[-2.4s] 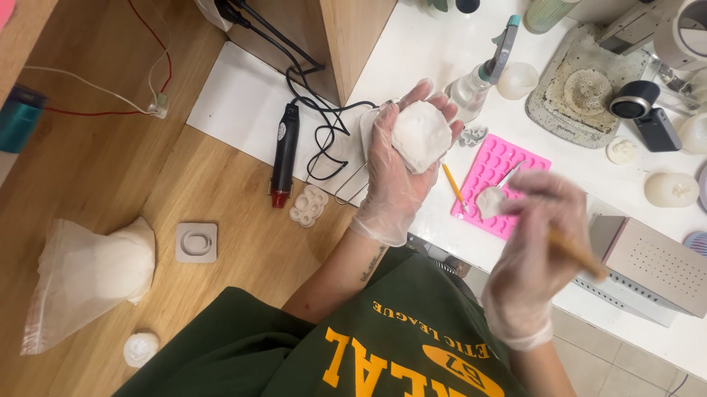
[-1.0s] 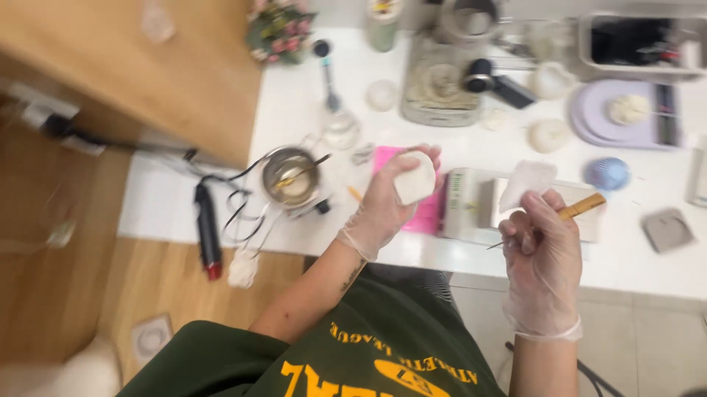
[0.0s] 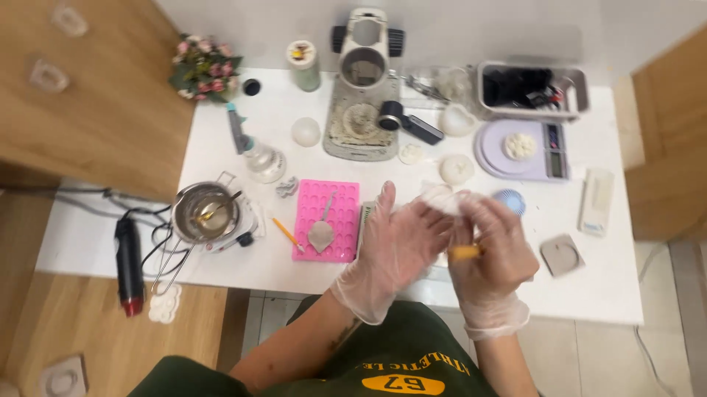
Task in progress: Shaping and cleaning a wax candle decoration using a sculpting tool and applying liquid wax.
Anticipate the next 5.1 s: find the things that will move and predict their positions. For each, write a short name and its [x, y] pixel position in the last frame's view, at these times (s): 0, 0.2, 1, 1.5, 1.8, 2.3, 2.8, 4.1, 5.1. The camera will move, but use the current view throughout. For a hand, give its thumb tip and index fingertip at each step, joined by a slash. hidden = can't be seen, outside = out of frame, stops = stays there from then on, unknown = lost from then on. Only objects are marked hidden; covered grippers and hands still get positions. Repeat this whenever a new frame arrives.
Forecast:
thin translucent wax petal: [442, 201] [409, 194] [368, 184] [374, 200] [424, 207] [456, 241] [422, 227] [305, 205] [330, 213]
wooden-handled needle tool: [465, 253] [449, 264] [420, 170] [417, 189] [460, 228] [499, 268] [511, 244] [428, 203] [395, 263]
left hand: [386, 182]/[444, 185] [350, 162]/[427, 153] [326, 178]/[358, 158] [342, 192]/[356, 191] [394, 201]/[406, 202] [450, 223]/[455, 229] [412, 207]/[421, 212] [270, 204]/[289, 199] [321, 195]/[330, 199]
right hand: [462, 213]/[471, 203] [427, 214]/[431, 199] [388, 171]/[392, 176] [390, 186]/[389, 193] [445, 211]/[440, 216] [480, 250]/[484, 263] [485, 229]/[473, 228] [407, 197]/[399, 203] [377, 261]/[371, 265]

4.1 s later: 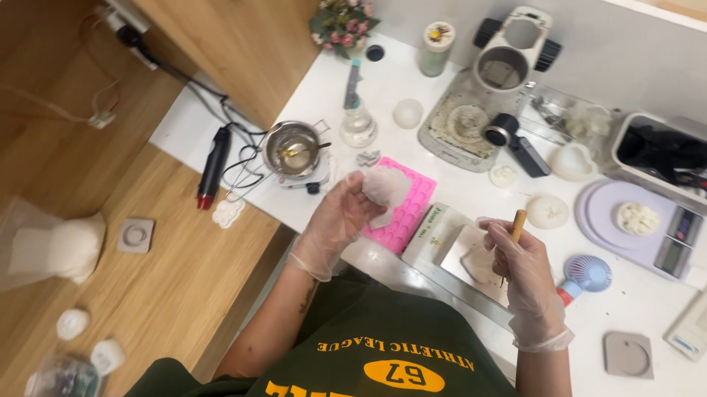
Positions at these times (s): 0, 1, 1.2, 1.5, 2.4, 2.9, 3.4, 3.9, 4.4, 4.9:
thin translucent wax petal: [386, 187] [399, 203] [406, 204] [442, 208] [488, 261] [485, 258] [485, 258] [485, 258] [483, 271] [515, 283]
wooden-handled needle tool: [514, 240] [450, 282] [472, 317] [496, 329] [540, 320] [559, 304] [479, 249] [525, 290] [534, 287] [572, 301]
left hand: [358, 174]/[376, 176] [400, 182]/[406, 190] [411, 190]/[414, 196] [447, 193]/[456, 194] [510, 261]/[515, 254] [511, 207]/[510, 212] [378, 223]/[379, 191] [432, 230]/[439, 211] [491, 254]/[484, 251] [475, 281]/[486, 245]
right hand: [494, 225]/[480, 226] [433, 272]/[424, 272] [455, 302]/[445, 300] [481, 313]/[471, 308] [522, 305]/[513, 300] [539, 294]/[531, 288] [461, 247]/[454, 240] [492, 281]/[516, 279] [505, 275]/[521, 266] [538, 291]/[548, 279]

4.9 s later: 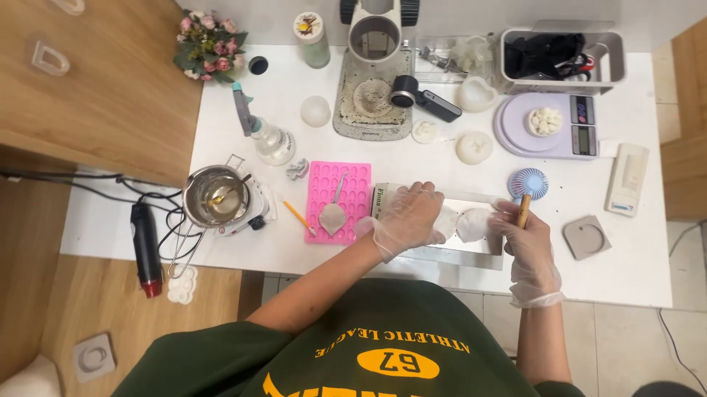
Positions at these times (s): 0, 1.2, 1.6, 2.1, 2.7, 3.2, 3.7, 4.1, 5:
white silicone petal mold: [444, 223] [154, 281] [130, 273] [145, 257] [183, 216] [181, 217] [182, 217] [180, 215] [189, 214]
thin translucent wax petal: [474, 224] [442, 243] [442, 243] hidden hidden hidden hidden hidden hidden
long gold spoon: [231, 190] [231, 190] [221, 194] [227, 203] [202, 188] [233, 185] [214, 184] [218, 178] [202, 197]
left hand: [441, 240]/[435, 205] [93, 290]/[134, 263] [56, 286]/[112, 258] [83, 268]/[111, 251] [131, 215]/[152, 193] [140, 214]/[163, 202] [139, 215]/[161, 204] [136, 215]/[158, 200] [144, 213]/[160, 195]
right hand: [493, 222]/[497, 207] [277, 203]/[292, 181] [216, 183]/[216, 184] [226, 187]/[222, 191] [202, 178]/[195, 179] [226, 175]/[221, 177] [217, 170]/[209, 173] [213, 173]/[205, 172] [204, 186]/[196, 187]

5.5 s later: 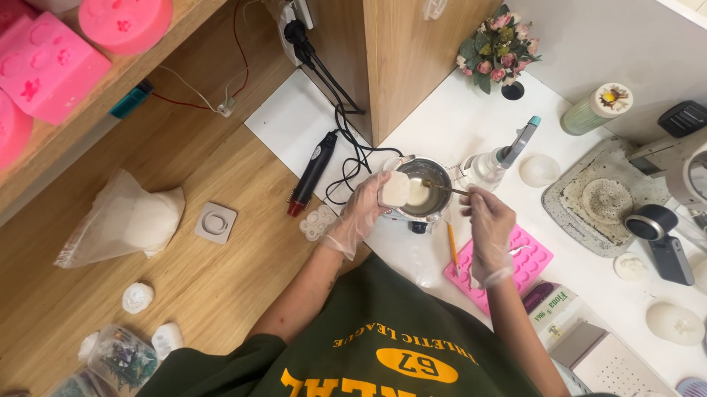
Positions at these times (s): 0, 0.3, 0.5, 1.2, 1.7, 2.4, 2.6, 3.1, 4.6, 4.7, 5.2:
white silicone petal mold: [394, 190] [396, 192] [400, 192] [401, 190] [403, 187] [400, 184] [402, 186] [412, 184] [408, 182] stops
right hand: [475, 194]/[468, 188] [478, 203]/[468, 198] [491, 203]/[479, 197] [471, 195]/[463, 190] [488, 205]/[477, 197] [476, 195]/[467, 190] [472, 201]/[462, 197] [493, 211]/[483, 203] [496, 210]/[487, 202] [496, 210]/[486, 203] [490, 204]/[483, 196]

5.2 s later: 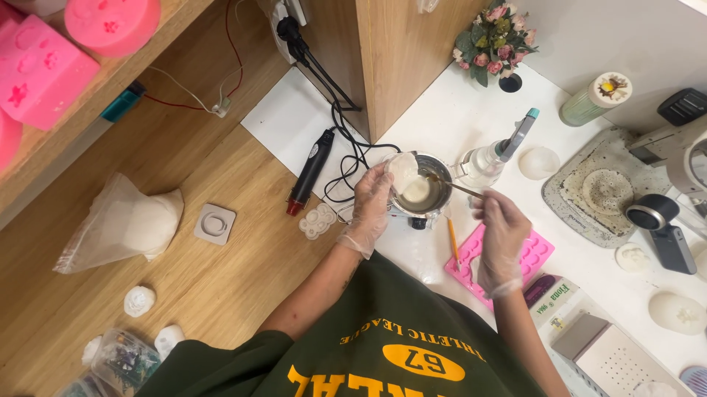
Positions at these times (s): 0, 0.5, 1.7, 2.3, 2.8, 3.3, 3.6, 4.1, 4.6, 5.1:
white silicone petal mold: [403, 172] [400, 172] [404, 171] [401, 172] [406, 174] [403, 176] [403, 175] [419, 183] [414, 184] [405, 178]
long gold spoon: [457, 186] [452, 193] [457, 187] [443, 196] [453, 192] [453, 187] [439, 198] [450, 190] [467, 187] [463, 190]
left hand: [390, 173]/[393, 165] [389, 176]/[389, 167] [391, 175]/[392, 167] [390, 174]/[390, 165] [393, 175]/[395, 171] [394, 176]/[393, 166] [391, 173]/[389, 162] [402, 173]/[408, 168] [402, 178]/[405, 166] [394, 175]/[396, 159]

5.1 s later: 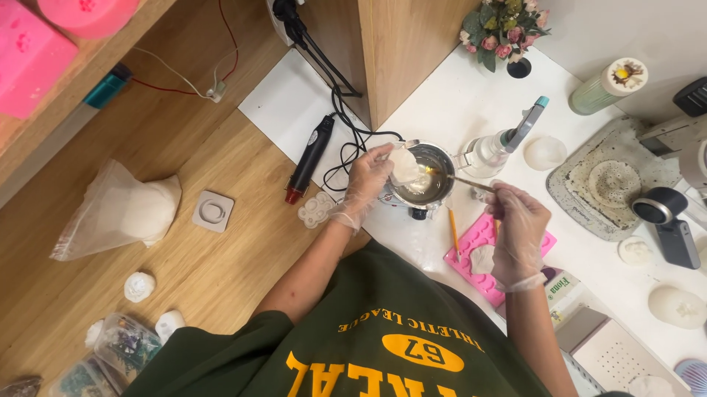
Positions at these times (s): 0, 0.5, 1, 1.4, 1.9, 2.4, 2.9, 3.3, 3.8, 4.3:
white silicone petal mold: [403, 167] [415, 172] [410, 173] [414, 174] [415, 175] [414, 173] [423, 176] [419, 175] [415, 173] [421, 173]
left hand: [392, 164]/[394, 147] [401, 166]/[406, 153] [402, 167]/[408, 151] [401, 166]/[404, 152] [402, 167]/[408, 155] [396, 166]/[407, 154] [406, 166]/[413, 159] [408, 168]/[410, 156] [399, 172]/[405, 159] [405, 172]/[414, 160]
right hand: [498, 191]/[490, 186] [494, 184]/[487, 176] [474, 189]/[468, 183] [497, 189]/[488, 182] [484, 182]/[479, 174] [501, 191]/[493, 184] [494, 192]/[486, 183] [479, 187]/[475, 178] [503, 189]/[496, 183] [496, 187]/[491, 177]

